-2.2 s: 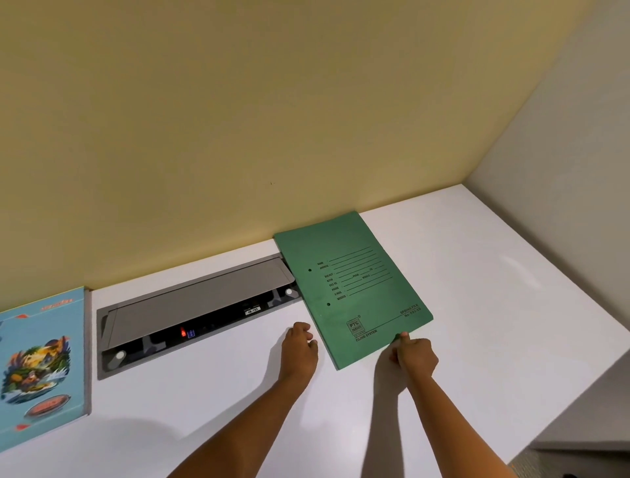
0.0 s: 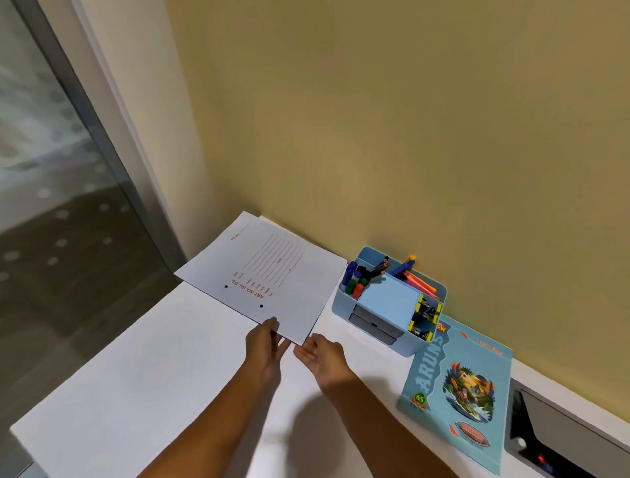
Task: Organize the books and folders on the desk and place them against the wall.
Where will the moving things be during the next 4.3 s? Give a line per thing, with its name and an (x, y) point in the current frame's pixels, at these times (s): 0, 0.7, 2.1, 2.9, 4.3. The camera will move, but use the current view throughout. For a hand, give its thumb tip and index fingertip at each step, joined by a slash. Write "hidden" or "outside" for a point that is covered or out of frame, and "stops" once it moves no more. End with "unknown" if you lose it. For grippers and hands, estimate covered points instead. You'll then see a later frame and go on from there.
white folder with red print: (267, 272) (241, 256) outside outside outside
left hand: (279, 325)/(282, 317) (245, 317)/(227, 303) outside outside outside
right hand: (308, 343)/(301, 347) (292, 305)/(290, 320) outside outside outside

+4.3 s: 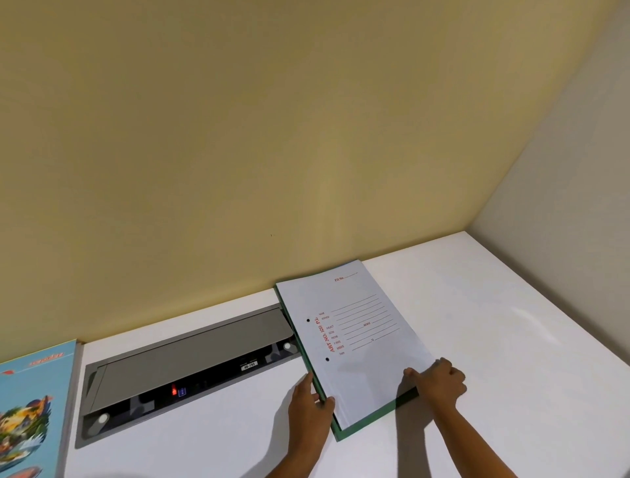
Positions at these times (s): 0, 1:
left hand: (331, 395)/(315, 369) (337, 415)/(316, 388)
right hand: (407, 371)/(437, 367) (402, 376)/(419, 355)

